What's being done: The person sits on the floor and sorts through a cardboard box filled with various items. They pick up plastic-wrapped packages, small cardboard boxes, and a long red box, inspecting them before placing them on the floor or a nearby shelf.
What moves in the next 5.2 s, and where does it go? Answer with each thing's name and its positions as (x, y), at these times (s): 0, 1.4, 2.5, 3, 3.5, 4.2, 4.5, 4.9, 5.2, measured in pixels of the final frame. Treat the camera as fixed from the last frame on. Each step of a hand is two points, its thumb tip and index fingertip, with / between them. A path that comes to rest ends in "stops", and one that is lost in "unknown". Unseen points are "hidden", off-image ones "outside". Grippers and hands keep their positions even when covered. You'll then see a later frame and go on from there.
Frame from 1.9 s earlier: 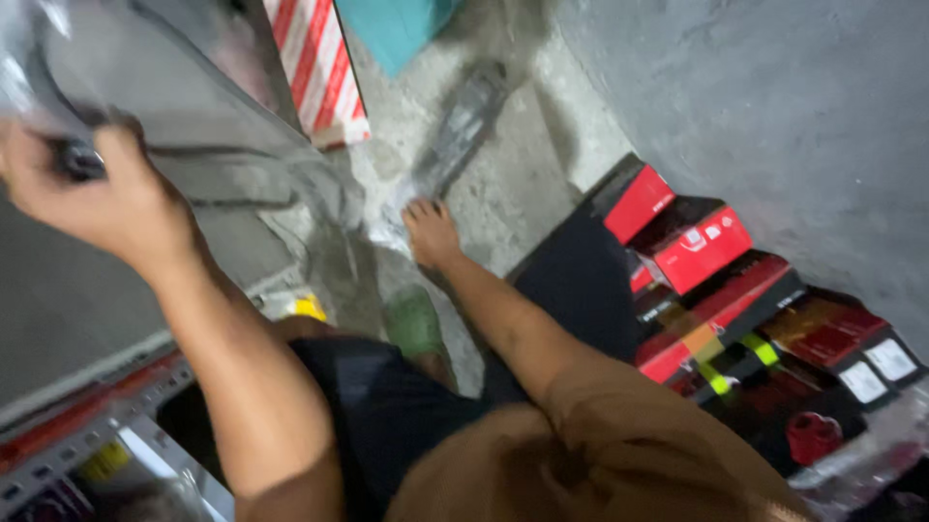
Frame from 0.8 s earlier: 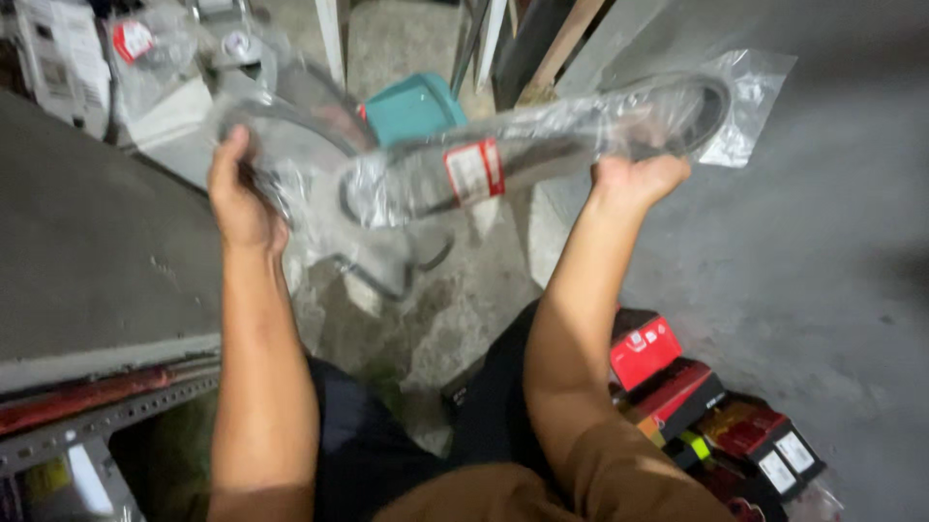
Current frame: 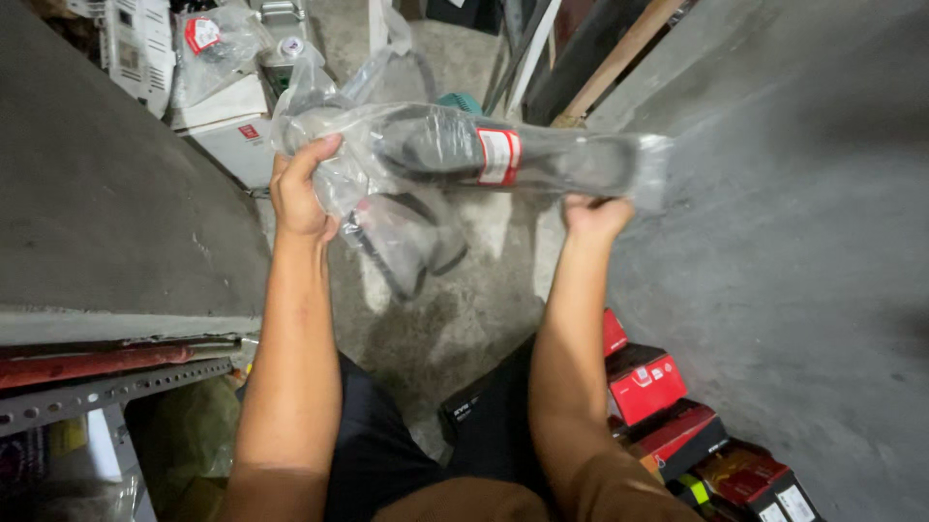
short black belt in clear bag with red label: (508, 154) (507, 206) (493, 279) (565, 261) (621, 239) (632, 236) (639, 235) (605, 235) (533, 267)
large black gasket loop in clear bag: (385, 167) (387, 111) (377, 145) (443, 133) (563, 163) (551, 171) (583, 172) (564, 172) (515, 199)
long black belt in clear bag: (370, 225) (346, 164) (288, 184) (377, 185) (318, 171) (265, 135) (285, 177) (309, 217) (320, 275)
left hand: (329, 142)/(329, 115) (277, 115)/(311, 96) (163, 134)/(177, 76) (265, 114)/(269, 79) (242, 101)/(297, 102) (125, 127)/(136, 95) (94, 147)/(125, 133) (92, 157)/(111, 161) (51, 211)/(77, 225)
right hand: (637, 175)/(624, 155) (551, 131)/(541, 117) (550, 235)/(528, 224) (621, 219)/(607, 207) (661, 188)/(661, 167) (673, 187)/(671, 170) (683, 184)/(682, 167) (656, 188)/(645, 173) (589, 221)/(570, 211)

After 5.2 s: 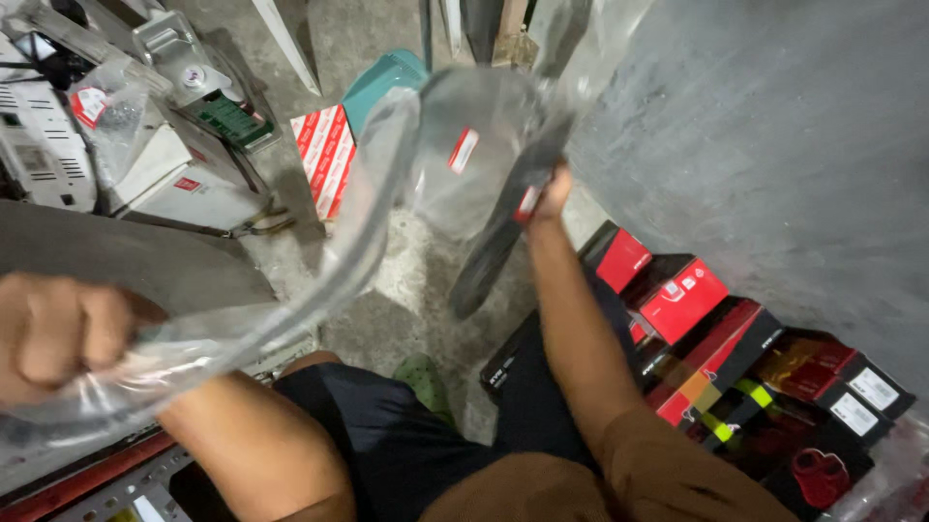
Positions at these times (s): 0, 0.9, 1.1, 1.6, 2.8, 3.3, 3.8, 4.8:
short black belt in clear bag with red label: (515, 215) (514, 198) (495, 174) (499, 216) (483, 220) (494, 214) (495, 217) (595, 231)
large black gasket loop in clear bag: (472, 149) (492, 143) (491, 130) (446, 137) (467, 156) (472, 149) (434, 153) (447, 153)
long black belt in clear bag: (283, 312) (460, 200) (462, 200) (391, 214) (414, 241) (396, 240) (375, 208) (307, 231)
left hand: outside/(11, 363) (471, 276)/(453, 179) (504, 267)/(438, 171) (353, 207)/(351, 176) (379, 225)/(378, 219) (356, 200)/(357, 193) (309, 178)/(302, 174) (210, 178)/(196, 170)
right hand: (558, 144)/(534, 141) (521, 149)/(499, 142) (501, 175)/(493, 164) (539, 166)/(505, 150) (535, 177)/(507, 161) (543, 162)/(515, 151) (508, 159)/(492, 152) (612, 166)/(578, 146)

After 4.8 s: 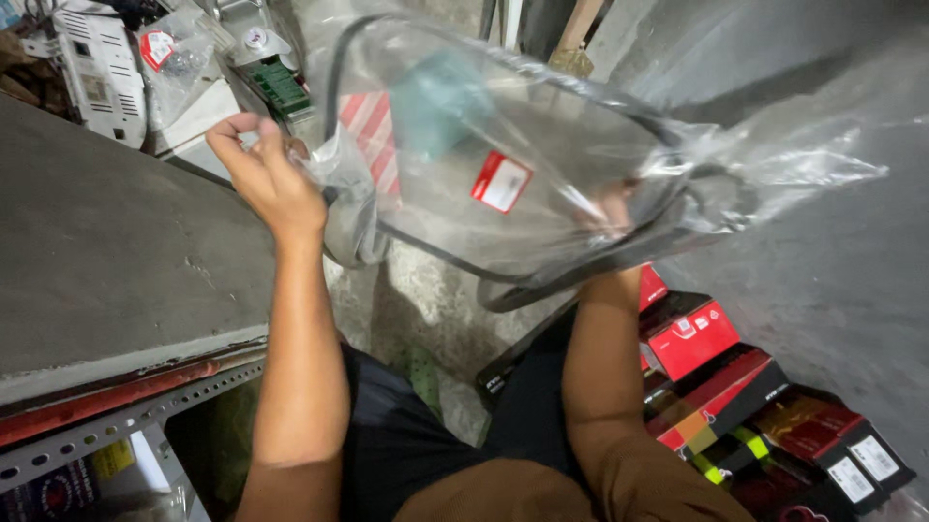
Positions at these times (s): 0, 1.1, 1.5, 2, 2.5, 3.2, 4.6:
short black belt in clear bag with red label: (624, 254) (657, 262) (628, 220) (562, 185) (561, 174) (578, 133) (471, 245)
large black gasket loop in clear bag: (493, 152) (568, 130) (512, 86) (425, 85) (380, 223) (471, 266) (436, 235)
long black belt in clear bag: (348, 203) (370, 204) (352, 192) (362, 183) (289, 282) (368, 241) (413, 209)
left hand: (270, 135)/(258, 125) (356, 134)/(366, 125) (315, 115)/(322, 114) (343, 140)/(339, 142) (283, 219)/(271, 220) (384, 157)/(373, 154) (387, 109)/(383, 112)
right hand: (653, 193)/(623, 168) (711, 198)/(711, 196) (698, 180)/(673, 149) (578, 160)/(606, 136) (589, 142)/(614, 119) (552, 159)/(554, 120) (446, 171)/(438, 141)

